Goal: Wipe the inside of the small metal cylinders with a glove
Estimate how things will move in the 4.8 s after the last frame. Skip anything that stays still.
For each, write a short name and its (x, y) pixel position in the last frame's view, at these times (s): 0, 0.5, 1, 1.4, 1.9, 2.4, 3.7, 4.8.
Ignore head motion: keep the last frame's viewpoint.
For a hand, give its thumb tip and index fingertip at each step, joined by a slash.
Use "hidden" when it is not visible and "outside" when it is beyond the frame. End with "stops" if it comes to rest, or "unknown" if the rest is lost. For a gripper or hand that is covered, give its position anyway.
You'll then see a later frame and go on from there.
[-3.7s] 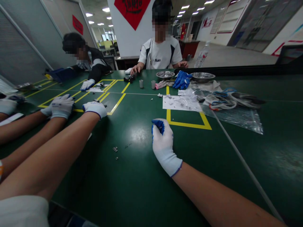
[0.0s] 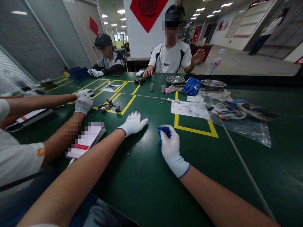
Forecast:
small metal cylinder with shaft: (118, 109) (118, 109) (118, 109) (118, 109) (118, 109) (118, 109) hidden (157, 128)
left hand: (147, 119)/(140, 113) (136, 145)/(142, 131) (136, 140)/(136, 138) (131, 124)/(128, 128) (108, 102)/(102, 102) unknown
right hand: (161, 129)/(158, 129) (160, 129)/(157, 128) (160, 129)/(157, 128) (160, 129)/(157, 128) (160, 129)/(157, 128) (159, 129)/(156, 129) (158, 129)/(155, 129) (151, 135)/(154, 127)

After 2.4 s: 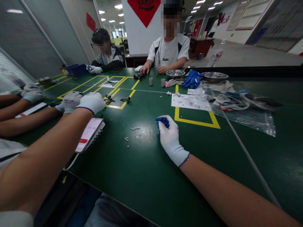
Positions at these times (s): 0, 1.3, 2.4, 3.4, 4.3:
small metal cylinder with shaft: (127, 100) hidden (155, 122) (155, 127) (154, 128)
right hand: (159, 121)/(156, 121) (158, 121)/(155, 122) (151, 127)/(154, 119) (151, 130)/(148, 125) (150, 134)/(146, 127)

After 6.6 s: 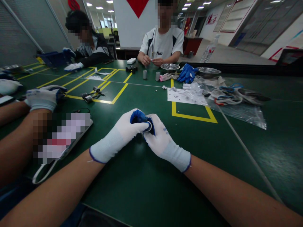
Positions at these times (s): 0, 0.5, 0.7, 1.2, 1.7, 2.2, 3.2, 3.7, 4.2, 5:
small metal cylinder with shaft: (148, 126) (151, 122) (153, 120) (151, 123) (152, 124) (151, 124) (152, 123) (152, 124) (152, 129) (148, 128)
left hand: (149, 125)/(144, 123) (147, 122)/(151, 120) (149, 126)/(154, 123) (149, 128)/(150, 131) (149, 124)/(148, 126) (146, 119)/(148, 117) (149, 124)/(149, 121) (148, 125)/(149, 120) (151, 131)/(148, 131) (151, 130)/(145, 124)
right hand: (145, 131)/(142, 124) (147, 128)/(145, 121) (149, 125)/(148, 119) (148, 128)/(145, 122) (147, 128)/(145, 124) (147, 127)/(145, 123) (146, 126)/(145, 123) (145, 127)/(145, 125) (142, 131)/(142, 129) (143, 132)/(142, 129)

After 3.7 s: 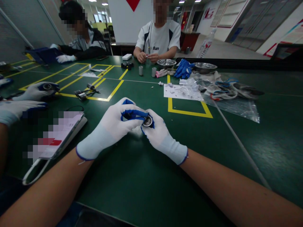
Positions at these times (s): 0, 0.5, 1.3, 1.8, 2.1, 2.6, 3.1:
small metal cylinder with shaft: (147, 120) (147, 126) (144, 125) (143, 127) (144, 126) (152, 118) (150, 119)
left hand: (143, 121)/(144, 117) (147, 127)/(144, 128) (146, 126)/(140, 121) (146, 127)/(139, 120) (143, 121)/(140, 113) (129, 124)/(129, 122) (133, 116)/(133, 112)
right hand: (141, 123)/(140, 122) (137, 128)/(138, 126) (139, 129)/(137, 126) (137, 130)/(136, 129) (138, 130)/(136, 127) (146, 123)/(145, 118) (146, 125)/(144, 120)

